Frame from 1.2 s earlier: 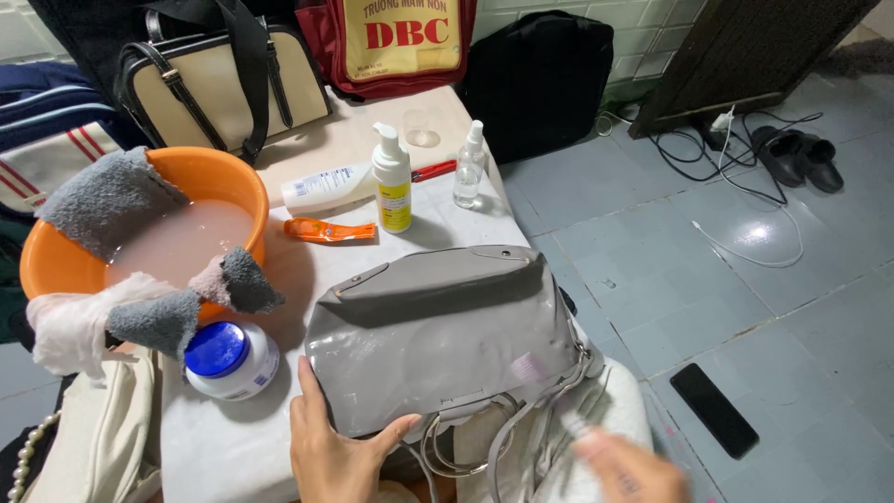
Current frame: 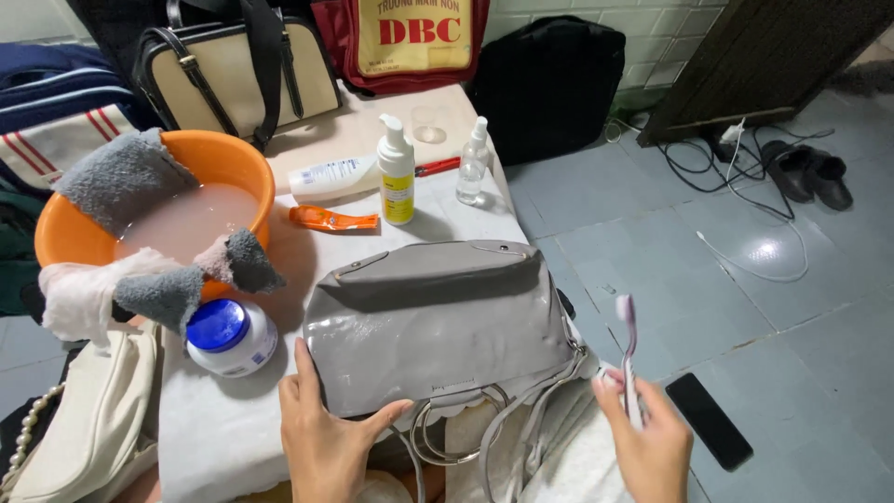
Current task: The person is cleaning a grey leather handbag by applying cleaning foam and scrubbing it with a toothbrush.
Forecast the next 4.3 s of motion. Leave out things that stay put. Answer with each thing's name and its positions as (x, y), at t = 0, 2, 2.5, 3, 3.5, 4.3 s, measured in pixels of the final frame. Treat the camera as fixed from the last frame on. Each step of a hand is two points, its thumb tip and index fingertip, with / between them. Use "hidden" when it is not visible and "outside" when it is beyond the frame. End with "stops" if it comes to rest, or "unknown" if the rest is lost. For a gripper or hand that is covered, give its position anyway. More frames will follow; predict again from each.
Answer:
grey leather handbag: (433, 333) (455, 302) (442, 313) (432, 315) (422, 321) (429, 306)
purple and white toothbrush: (629, 369) (216, 294) (248, 361) (541, 254) (550, 297) (557, 249)
right hand: (593, 395)/(605, 388) (280, 340)/(306, 304) (298, 381)/(315, 343) (549, 300)/(530, 314) (548, 325)/(557, 335) (555, 262)/(552, 250)

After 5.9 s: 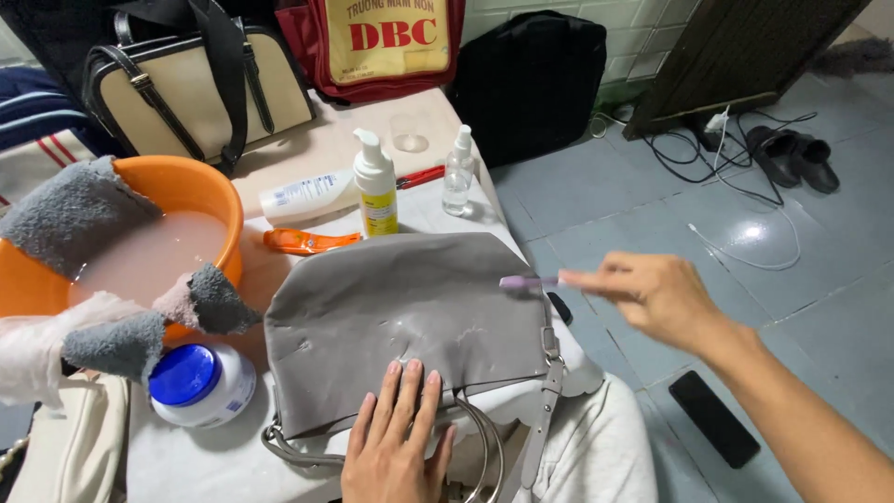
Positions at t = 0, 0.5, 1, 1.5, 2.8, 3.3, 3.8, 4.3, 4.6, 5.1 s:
purple and white toothbrush: (553, 281) (542, 264) (584, 273) (582, 276) (537, 283) (525, 336) (498, 284) (485, 332) (505, 371) (535, 397)
right hand: (590, 300)/(556, 301) (586, 289)/(543, 276) (610, 295)/(588, 274) (606, 290)/(583, 276) (567, 300)/(557, 290) (576, 308)/(558, 319) (543, 271)/(538, 275) (528, 330)/(523, 330) (550, 366)/(542, 373) (563, 431)/(561, 441)

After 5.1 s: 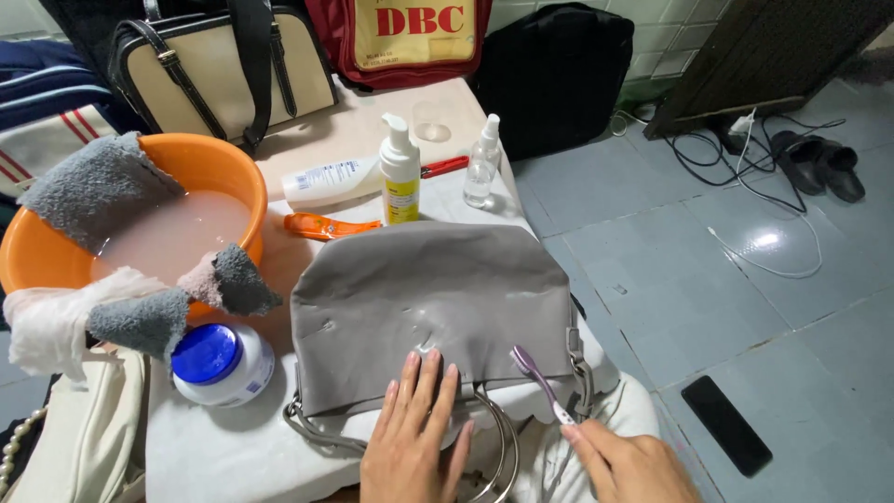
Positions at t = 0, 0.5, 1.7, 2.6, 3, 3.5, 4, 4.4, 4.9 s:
purple and white toothbrush: (550, 398) (414, 433) (357, 428) (367, 353) (368, 294) (368, 293) (432, 244) (399, 304) (408, 296)
left hand: (469, 426)/(449, 369) (359, 429)/(291, 406) (322, 407)/(310, 396) (315, 401)/(308, 410) stops
right hand: (578, 434)/(574, 444) (452, 462)/(461, 470) (368, 471)/(398, 491) (396, 356)/(430, 356) (390, 307)/(426, 311) (401, 295)/(437, 302) (445, 271)/(470, 287) (429, 307)/(464, 314) (431, 307)/(470, 312)

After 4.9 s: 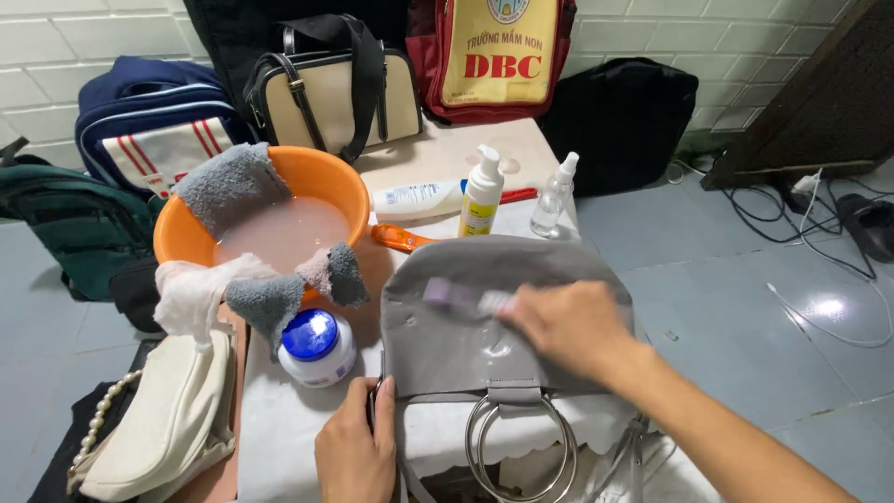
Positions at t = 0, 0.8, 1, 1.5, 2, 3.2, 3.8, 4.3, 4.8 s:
purple and white toothbrush: (483, 300) (492, 362) (540, 333) (541, 334) (518, 346) (581, 332) (533, 365) (535, 325) (566, 255)
right hand: (505, 312)/(538, 320) (519, 344)/(553, 340) (560, 342)/(593, 344) (566, 339)/(598, 338) (548, 330)/(571, 340) (604, 322)/(626, 323) (551, 343)/(568, 349) (558, 320)/(579, 330) (580, 257)/(601, 262)

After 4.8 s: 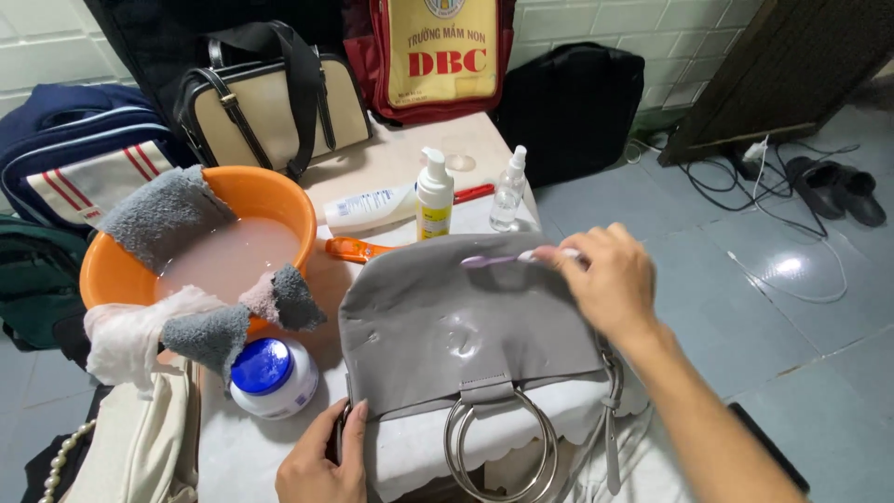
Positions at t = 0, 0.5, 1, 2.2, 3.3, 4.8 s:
purple and white toothbrush: (520, 257) (460, 290) (488, 268) (527, 263) (558, 284) (512, 378)
right hand: (533, 259)/(555, 261) (481, 277)/(503, 280) (503, 267)/(524, 275) (542, 278)/(562, 290) (576, 300)/(591, 303) (540, 365)/(563, 368)

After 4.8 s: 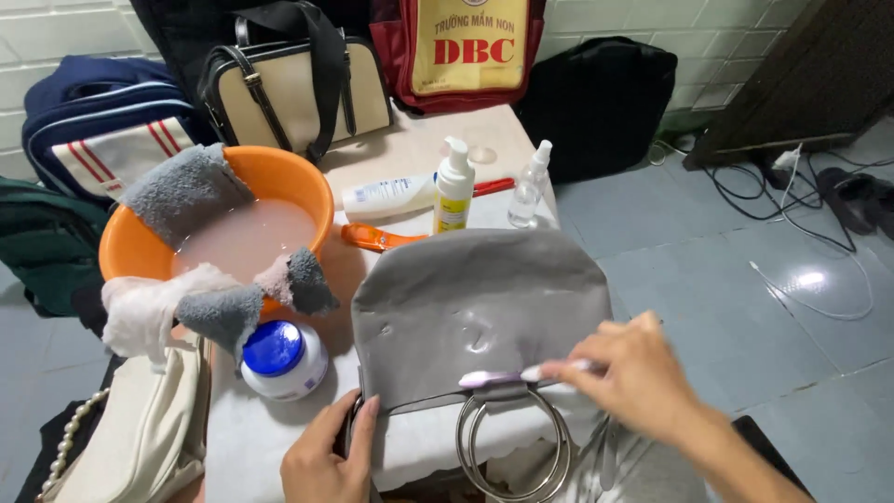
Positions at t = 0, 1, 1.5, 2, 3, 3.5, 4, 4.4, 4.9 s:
purple and white toothbrush: (522, 376) (465, 383) (477, 359) (484, 340) (387, 374) (392, 392) (414, 362) (424, 394) (428, 322)
left hand: (371, 418)/(360, 407) (370, 414)/(356, 402) (371, 411)/(357, 401) (368, 414)/(355, 404) (351, 413)/(355, 402) (340, 410)/(359, 403) stops
right hand: (552, 365)/(575, 370) (481, 374)/(516, 376) (494, 349)/(519, 355) (498, 334)/(530, 342) (418, 382)/(418, 364) (432, 439)/(412, 391) (441, 406)/(431, 366) (465, 430)/(439, 378) (459, 330)/(444, 328)

